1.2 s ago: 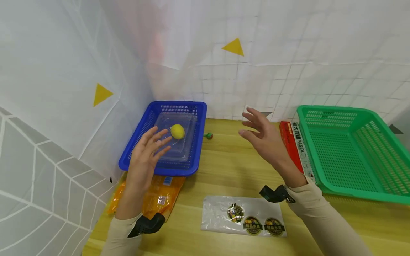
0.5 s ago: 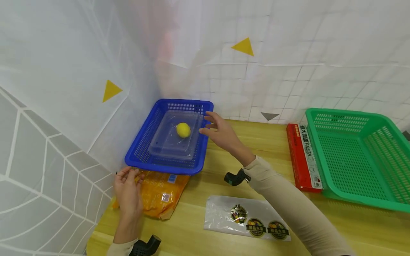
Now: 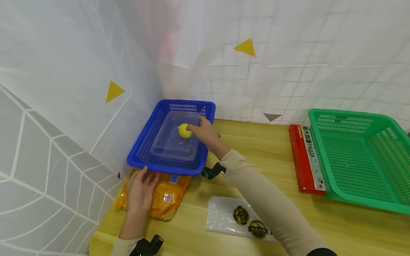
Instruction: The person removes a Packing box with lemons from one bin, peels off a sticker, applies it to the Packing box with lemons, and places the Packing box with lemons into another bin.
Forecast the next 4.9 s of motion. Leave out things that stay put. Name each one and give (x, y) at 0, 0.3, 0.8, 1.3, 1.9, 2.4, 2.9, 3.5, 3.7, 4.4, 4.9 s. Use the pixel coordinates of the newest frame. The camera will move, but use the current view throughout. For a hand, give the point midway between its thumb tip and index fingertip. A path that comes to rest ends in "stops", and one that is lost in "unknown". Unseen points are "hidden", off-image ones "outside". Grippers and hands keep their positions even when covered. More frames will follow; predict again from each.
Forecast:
clear plastic packing box with a lemon: (177, 137) (178, 136) (169, 140) (169, 135) (179, 128) (192, 130) (207, 130) (218, 135) (221, 137) (233, 143) (241, 149)
right hand: (196, 121) (196, 127) (189, 134) (190, 134) (206, 125) (225, 126) (238, 126) (250, 131) (253, 133) (264, 139) (271, 145)

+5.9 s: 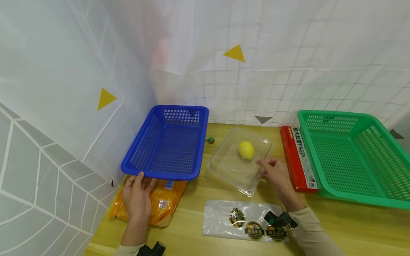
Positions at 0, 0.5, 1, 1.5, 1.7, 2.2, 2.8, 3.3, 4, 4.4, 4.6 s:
clear plastic packing box with a lemon: (240, 160) (239, 160) (240, 160) (243, 157) (245, 157) (249, 160) stops
left hand: (145, 173) (184, 184) (220, 181) (223, 177) (223, 175) (222, 171) (218, 175) (231, 205) (233, 210) stops
right hand: (265, 161) (279, 148) (276, 142) (281, 152) (284, 157) (287, 170) (289, 177) (249, 206) (245, 216) (246, 214) (246, 211)

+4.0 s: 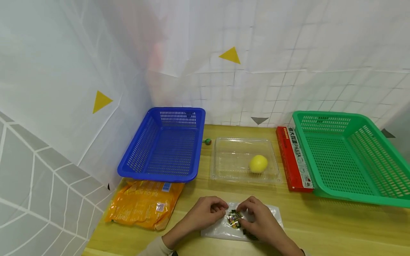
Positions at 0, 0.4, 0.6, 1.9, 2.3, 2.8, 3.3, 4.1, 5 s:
round black and gold sticker: (234, 218) (234, 220) (234, 215) (238, 182) (243, 163) (242, 151) stops
left hand: (231, 211) (231, 210) (231, 209) (238, 182) (242, 163) (242, 150) (242, 148) (240, 152) (243, 154)
right hand: (242, 217) (243, 214) (244, 212) (249, 185) (254, 164) (253, 153) (252, 152) (253, 155) (252, 149)

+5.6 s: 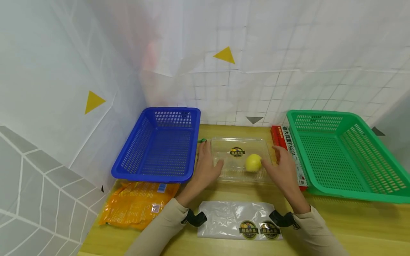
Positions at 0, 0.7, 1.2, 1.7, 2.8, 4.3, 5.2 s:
clear plastic packing box with a lemon: (240, 160) (239, 160) (239, 160) (241, 159) (244, 155) (254, 156) (261, 163)
round black and gold sticker: (237, 151) (237, 152) (237, 152) (238, 151) (240, 147) (252, 148) (258, 153)
left hand: (219, 149) (220, 156) (221, 157) (221, 156) (221, 152) (225, 148) (232, 151)
right hand: (272, 153) (271, 162) (270, 162) (272, 162) (275, 159) (291, 154) (309, 152)

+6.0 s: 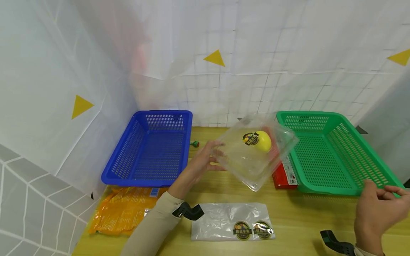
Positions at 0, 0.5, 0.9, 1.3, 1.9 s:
clear plastic packing box with a lemon: (256, 151) (267, 140) (281, 137) (287, 141) (293, 142)
round black and gold sticker: (250, 139) (265, 129) (278, 124) (287, 130) (293, 132)
left hand: (228, 143) (242, 134) (254, 130) (265, 132) (268, 139)
right hand: (386, 182) (388, 194) (380, 191) stops

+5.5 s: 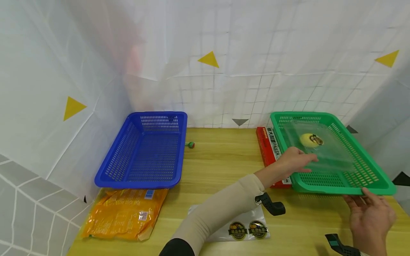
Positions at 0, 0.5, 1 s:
left hand: (315, 161) (319, 157) (301, 150)

